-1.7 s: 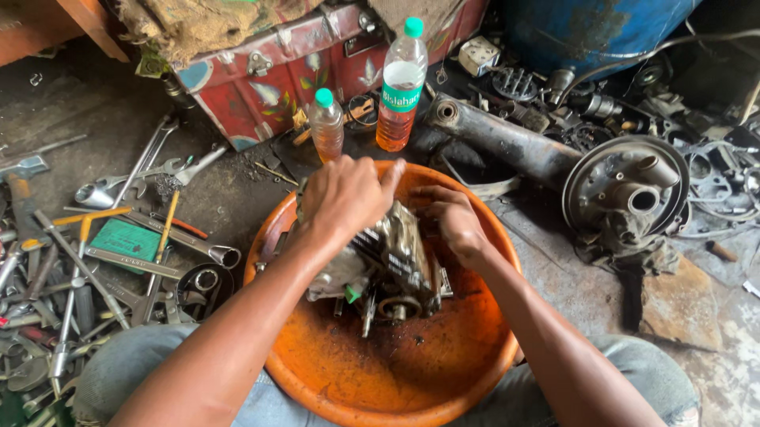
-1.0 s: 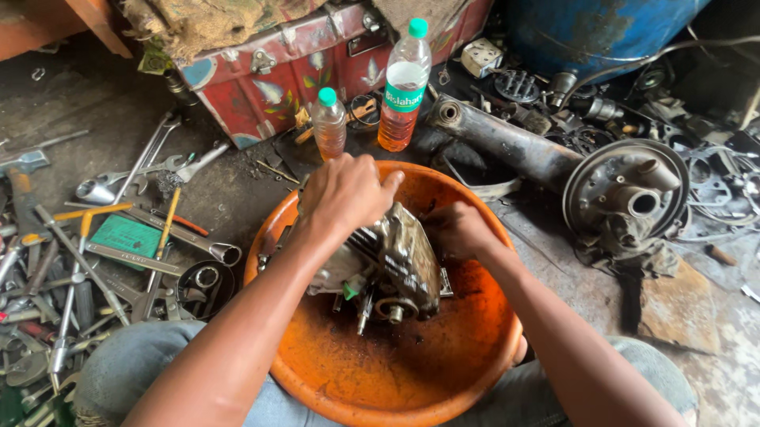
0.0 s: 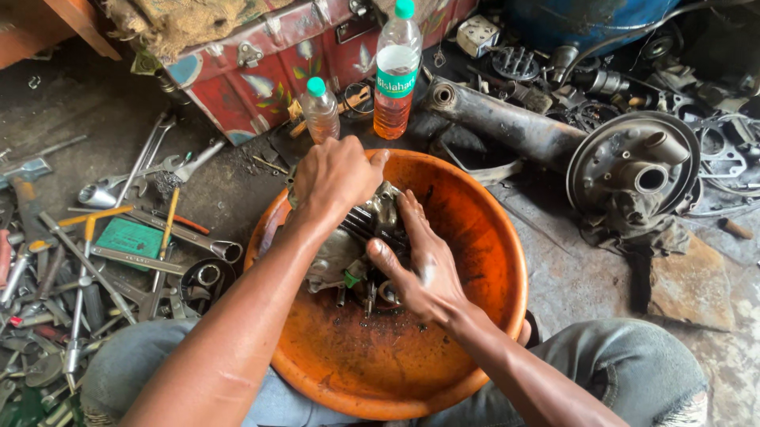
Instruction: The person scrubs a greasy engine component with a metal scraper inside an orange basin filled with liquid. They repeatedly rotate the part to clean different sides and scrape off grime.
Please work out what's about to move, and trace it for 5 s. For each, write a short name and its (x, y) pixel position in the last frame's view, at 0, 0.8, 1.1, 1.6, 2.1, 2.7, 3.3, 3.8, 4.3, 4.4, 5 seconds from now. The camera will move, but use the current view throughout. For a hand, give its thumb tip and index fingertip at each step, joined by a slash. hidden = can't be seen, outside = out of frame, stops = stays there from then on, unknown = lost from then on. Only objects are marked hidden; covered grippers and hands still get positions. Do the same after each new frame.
left hand: (386, 154)/(353, 162) (383, 153)/(350, 161) (388, 155)/(354, 181) (384, 152)/(350, 159) (396, 161)/(360, 180) (384, 162)/(360, 167) (389, 170)/(362, 167) (376, 173)/(355, 172) (370, 171)/(356, 174) (374, 173)/(357, 179) (374, 166)/(355, 174)
right hand: (375, 252)/(411, 194) (381, 261)/(417, 192) (378, 257)/(418, 188) (391, 269)/(422, 201) (388, 261)/(426, 202) (380, 271)/(423, 197) (393, 269)/(431, 210) (392, 291)/(435, 230) (401, 298)/(440, 235) (402, 286)/(439, 231) (399, 272)/(442, 221)

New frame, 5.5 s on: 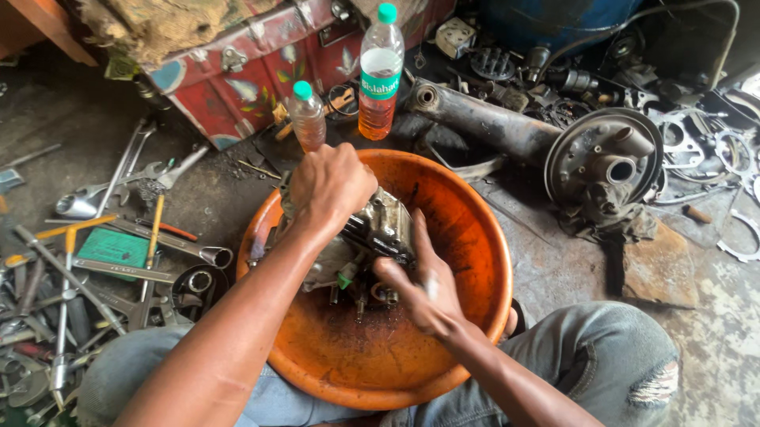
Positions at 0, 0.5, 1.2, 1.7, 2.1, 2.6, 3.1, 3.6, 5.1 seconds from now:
left hand: (357, 169)/(345, 174) (366, 166)/(346, 171) (374, 166)/(348, 174) (366, 168)/(349, 178) (374, 167)/(347, 172) (374, 171)/(345, 181) (371, 168)/(343, 172) (371, 170)/(343, 178) (358, 179)/(351, 187)
right hand: (378, 263)/(424, 208) (372, 270)/(419, 204) (390, 272)/(435, 220) (392, 265)/(429, 236) (393, 269)/(426, 229) (413, 264)/(432, 225) (428, 245)/(428, 237) (426, 263)/(422, 257) (431, 228)/(437, 239)

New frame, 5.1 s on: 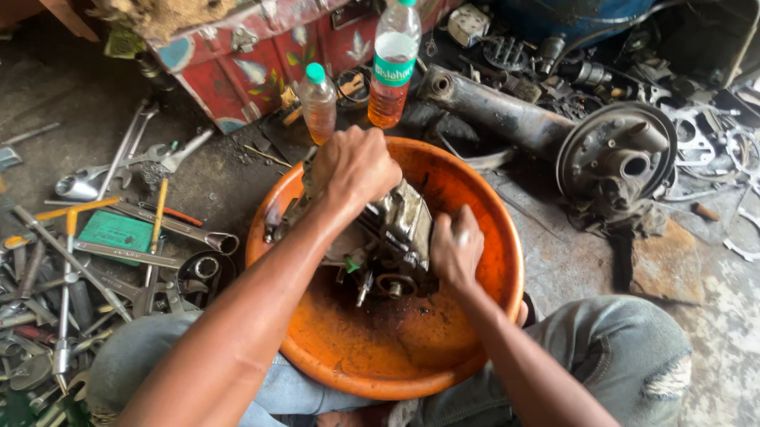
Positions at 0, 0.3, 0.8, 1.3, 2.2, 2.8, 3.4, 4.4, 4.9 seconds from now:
left hand: (377, 160)/(369, 168) (373, 161)/(368, 162) (373, 160)/(367, 162) (374, 162)/(367, 164) (379, 166)/(369, 163) (385, 166)/(371, 167) (386, 166)/(371, 170) (384, 173)/(362, 183) (372, 157)/(365, 161)
right hand: (446, 212)/(451, 224) (453, 211)/(459, 222) (456, 222)/(459, 235) (454, 208)/(456, 217) (435, 200)/(437, 203) (442, 188)/(441, 202) (439, 185)/(451, 190) (394, 209)/(399, 209) (429, 193)/(425, 183)

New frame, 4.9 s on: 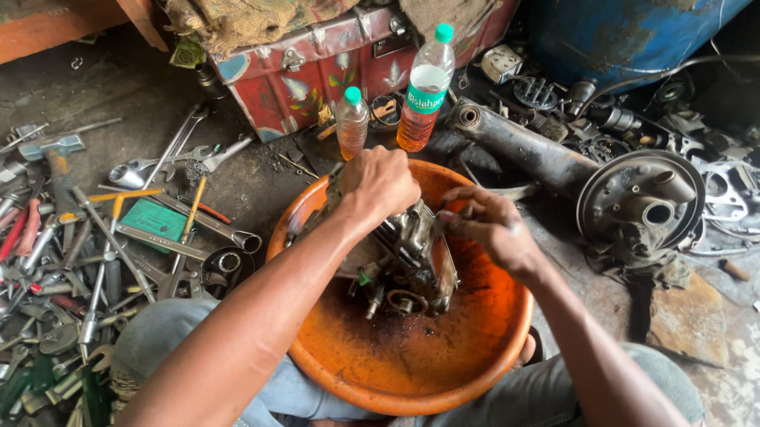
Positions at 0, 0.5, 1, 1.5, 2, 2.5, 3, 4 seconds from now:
small metal scraper: (449, 217) (437, 233) (425, 250) (433, 259) hidden hidden hidden hidden
left hand: (398, 183)/(391, 186) (411, 276)/(412, 203) (416, 277)/(419, 201) (418, 269)/(420, 196) (414, 260)/(416, 194) (416, 249)/(411, 195) (408, 249)/(409, 193) (410, 252)/(406, 192)
right hand: (451, 223)/(447, 214) (422, 233)/(425, 233) (420, 232)/(432, 236) (432, 237)/(441, 241) (433, 226)/(446, 241) (434, 221)/(448, 237) (423, 229)/(433, 235) (417, 224)/(421, 218)

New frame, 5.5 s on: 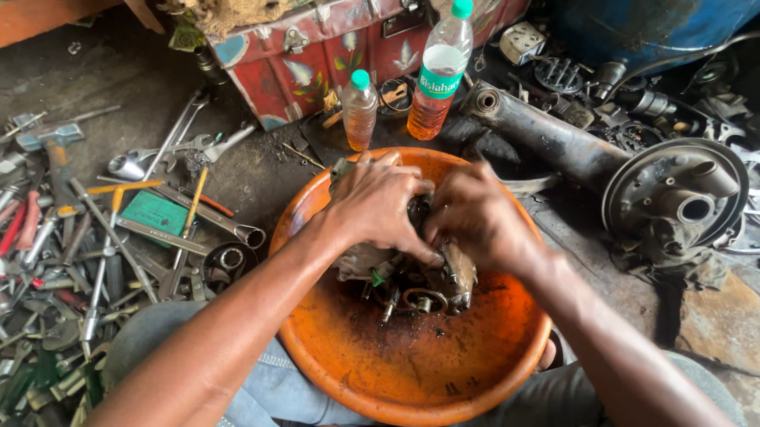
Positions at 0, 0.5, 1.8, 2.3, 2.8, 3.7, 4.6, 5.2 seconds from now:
small metal scraper: hidden (445, 248) (441, 247) (448, 248) (494, 203) (484, 213) hidden hidden
left hand: (430, 270)/(429, 189) (428, 265)/(426, 189) (426, 261)/(424, 184) (431, 260)/(427, 185) (434, 246)/(424, 185) (415, 254)/(426, 180) (430, 274)/(433, 189) (430, 278)/(434, 188)
right hand: (450, 234)/(430, 233) (449, 228)/(430, 227) (448, 232)/(434, 232) (453, 224)/(440, 222) (484, 206)/(480, 198) (469, 217)/(468, 210) (461, 223)/(442, 221) (461, 236)/(441, 233)

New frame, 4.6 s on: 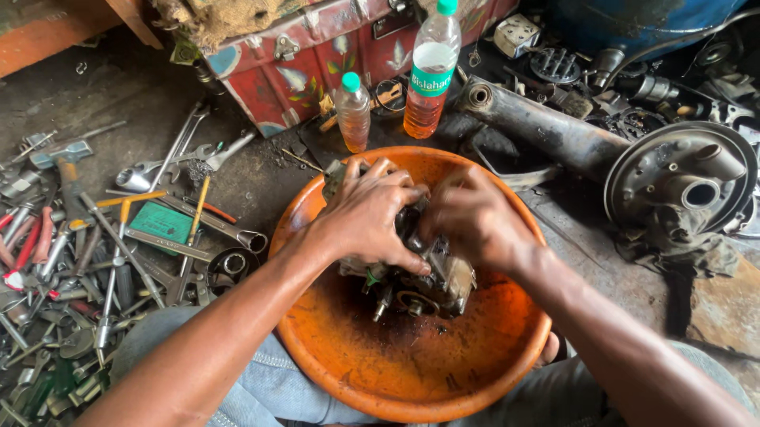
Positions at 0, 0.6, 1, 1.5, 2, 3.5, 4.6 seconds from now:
greasy metal engine casing: (395, 243) (393, 244) (387, 249) stops
left hand: (420, 276)/(421, 192) (420, 280)/(421, 191) (441, 270)/(407, 174) (427, 266)/(405, 194) (433, 259)/(398, 209) (428, 267)/(399, 207) (408, 253)/(388, 194)
right hand: (448, 225)/(428, 223) (449, 238)/(427, 235) (439, 215)/(438, 199) (426, 221)/(437, 221) (431, 220)/(437, 217) (428, 214)/(429, 206) (407, 209)/(412, 207)

